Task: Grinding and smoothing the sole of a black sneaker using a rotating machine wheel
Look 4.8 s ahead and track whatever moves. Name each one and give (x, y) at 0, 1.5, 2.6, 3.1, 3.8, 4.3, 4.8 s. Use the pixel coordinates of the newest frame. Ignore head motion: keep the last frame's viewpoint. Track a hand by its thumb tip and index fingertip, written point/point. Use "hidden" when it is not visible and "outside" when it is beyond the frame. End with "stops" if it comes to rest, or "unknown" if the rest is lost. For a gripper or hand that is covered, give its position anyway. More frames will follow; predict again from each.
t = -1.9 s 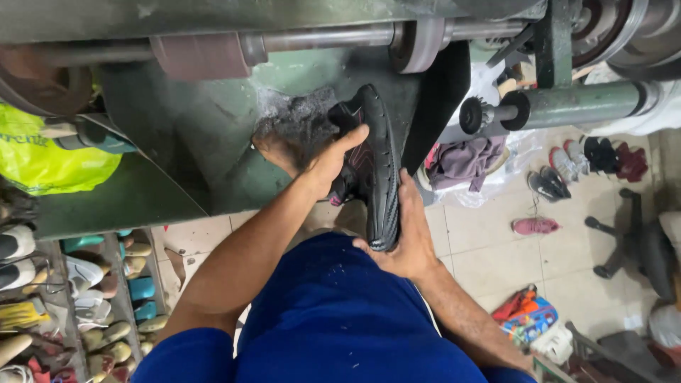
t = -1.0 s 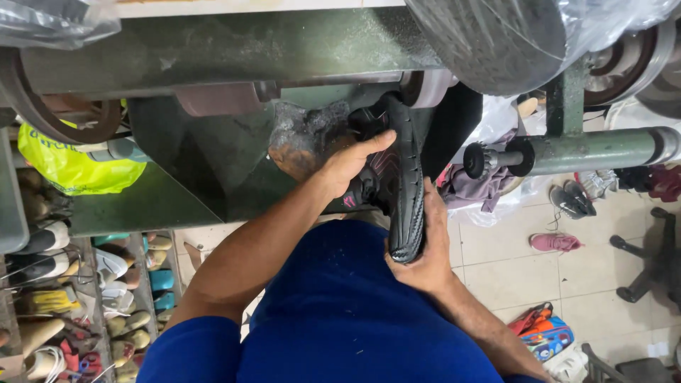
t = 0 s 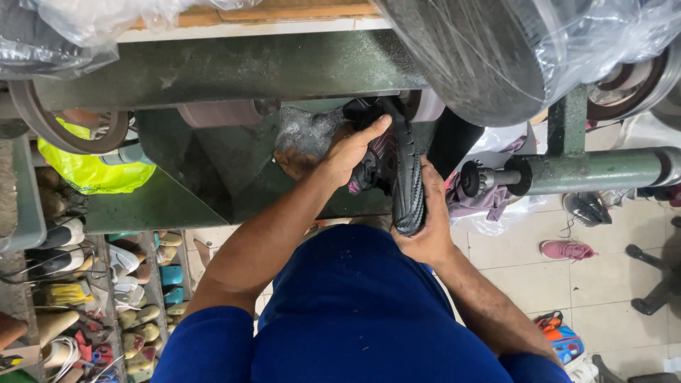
black sneaker with pink accents: (396, 165) (404, 173) (398, 161) (395, 153) (396, 152) (387, 143) (396, 156)
left hand: (397, 120)/(385, 121) (403, 128)/(385, 129) (393, 114)/(380, 119) (389, 101)/(377, 114) (387, 106)/(371, 117) (383, 98)/(364, 109) (388, 109)/(371, 116)
right hand: (389, 212)/(428, 168) (398, 229)/(439, 181) (395, 205)/(427, 155) (402, 196)/(422, 138) (404, 199)/(428, 143) (400, 180)/(416, 123) (404, 206)/(429, 149)

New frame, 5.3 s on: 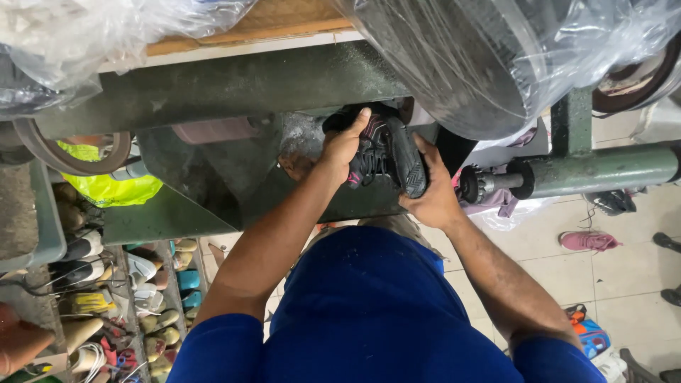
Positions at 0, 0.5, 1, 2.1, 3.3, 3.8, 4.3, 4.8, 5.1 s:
black sneaker with pink accents: (388, 152) (382, 139) (402, 169) (387, 178) (394, 167) (393, 164) (394, 155) (388, 144) (376, 147)
left hand: (379, 106)/(361, 121) (369, 97)/(347, 112) (398, 123)/(384, 126) (383, 138)/(369, 140) (394, 118)/(384, 127) (388, 114)/(381, 120) (386, 109)/(370, 123) (370, 101)/(350, 118) (347, 118)/(327, 132)
right hand: (403, 193)/(415, 133) (396, 173)/(401, 135) (399, 220)/(434, 171) (382, 267)/(417, 194) (389, 234)/(423, 168) (388, 227)/(421, 160) (395, 207)/(423, 137) (397, 184)/(410, 129) (386, 173)/(395, 136)

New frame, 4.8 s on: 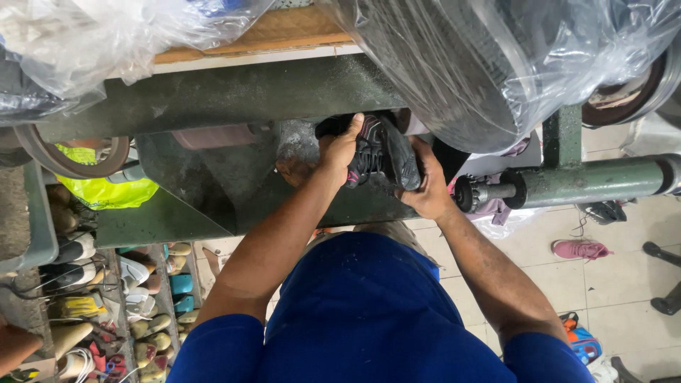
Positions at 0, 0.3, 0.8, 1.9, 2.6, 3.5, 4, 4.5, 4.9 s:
black sneaker with pink accents: (383, 152) (372, 155) (378, 176) (393, 168) (393, 153) (394, 171) (395, 167) (395, 159) (391, 153)
left hand: (366, 110)/(347, 126) (343, 126)/(323, 139) (371, 212)/(371, 143) (383, 198)/(389, 138) (403, 188)/(383, 118) (389, 203)/(394, 145) (385, 193)/(391, 136) (405, 199)/(389, 125) (399, 186)/(384, 118)
right hand: (392, 191)/(405, 138) (381, 181)/(391, 144) (376, 226)/(399, 170) (400, 230)/(417, 163) (404, 189)/(411, 138) (403, 244)/(419, 173) (403, 230)/(418, 165) (408, 203)/(418, 151) (405, 186)/(412, 140)

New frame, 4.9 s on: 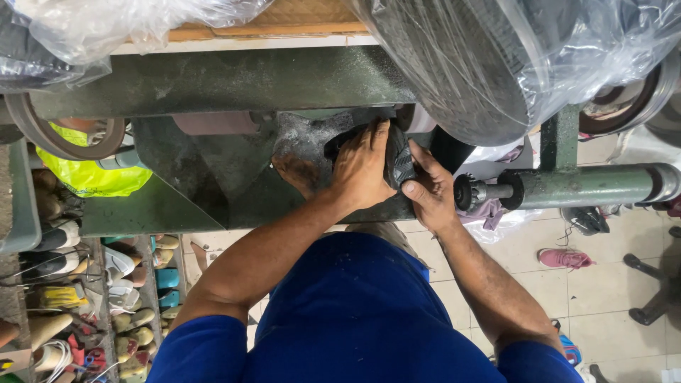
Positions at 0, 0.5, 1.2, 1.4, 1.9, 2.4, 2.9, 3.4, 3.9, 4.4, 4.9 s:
black sneaker with pink accents: (390, 152) (390, 149) (394, 161) (393, 157) (390, 150) (391, 146) (391, 162) (388, 168) (387, 161) (386, 153) (387, 151)
left hand: (397, 186)/(385, 117) (394, 182)/(382, 115) (386, 194)/(390, 127) (385, 190)/(391, 122) (391, 184)/(382, 115) (395, 177)/(381, 113) (393, 203)/(386, 131) (367, 204)/(392, 144) (370, 195)/(390, 128) (378, 185)/(387, 121) (377, 181)/(386, 117)
right hand: (403, 185)/(412, 140) (400, 175)/(409, 135) (405, 207)/(414, 155) (405, 197)/(414, 150) (402, 174)/(408, 137) (404, 153)/(401, 129) (398, 211)/(412, 156) (390, 230)/(410, 171) (389, 213)/(406, 158) (391, 196)/(405, 148) (395, 181)/(406, 141)

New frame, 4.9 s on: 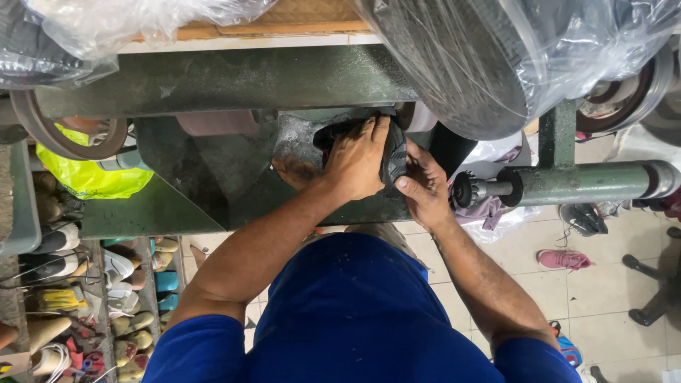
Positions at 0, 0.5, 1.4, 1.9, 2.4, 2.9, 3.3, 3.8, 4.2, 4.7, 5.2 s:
left hand: (377, 180)/(386, 116) (382, 181)/(380, 116) (388, 179)/(371, 128) (394, 188)/(374, 125) (400, 183)/(376, 124) (396, 185)/(375, 123) (383, 187)/(369, 126) (385, 191)/(367, 127) (379, 188)/(368, 126) (383, 190)/(369, 129) (390, 190)/(372, 125)
right hand: (395, 179)/(406, 139) (402, 168)/(407, 137) (412, 153)/(395, 132) (396, 178)/(403, 143) (398, 168)/(399, 145) (399, 161)/(396, 152) (397, 154)/(387, 149) (397, 165)/(390, 157) (396, 162)/(386, 156) (398, 160)/(387, 156) (398, 168)/(394, 157)

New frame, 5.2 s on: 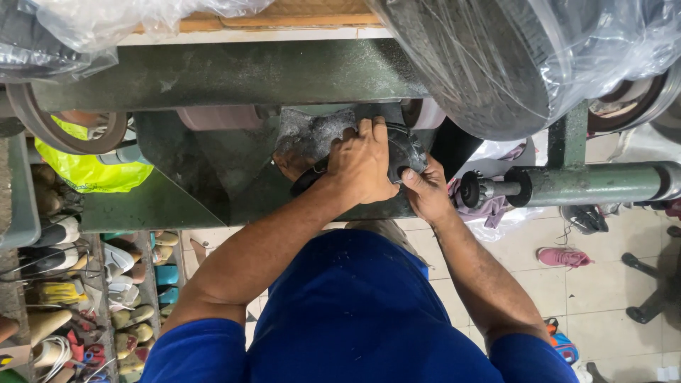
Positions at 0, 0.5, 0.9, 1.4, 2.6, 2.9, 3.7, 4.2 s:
black sneaker with pink accents: (393, 152) (390, 153) (369, 170) (369, 170) (363, 174) (357, 177) (357, 179) (353, 181)
left hand: (395, 187)/(378, 120) (382, 182)/(378, 127) (383, 190)/(373, 125) (385, 186)/(381, 126) (387, 195)/(384, 127) (391, 196)/(382, 130) (398, 203)/(385, 141) (401, 186)/(396, 157)
right hand: (404, 165)/(400, 153) (394, 161)/(388, 154) (394, 155)/(387, 154) (395, 165)/(392, 158) (396, 157)/(393, 157) (395, 146)/(393, 154) (396, 153)/(397, 158) (395, 141)/(392, 158)

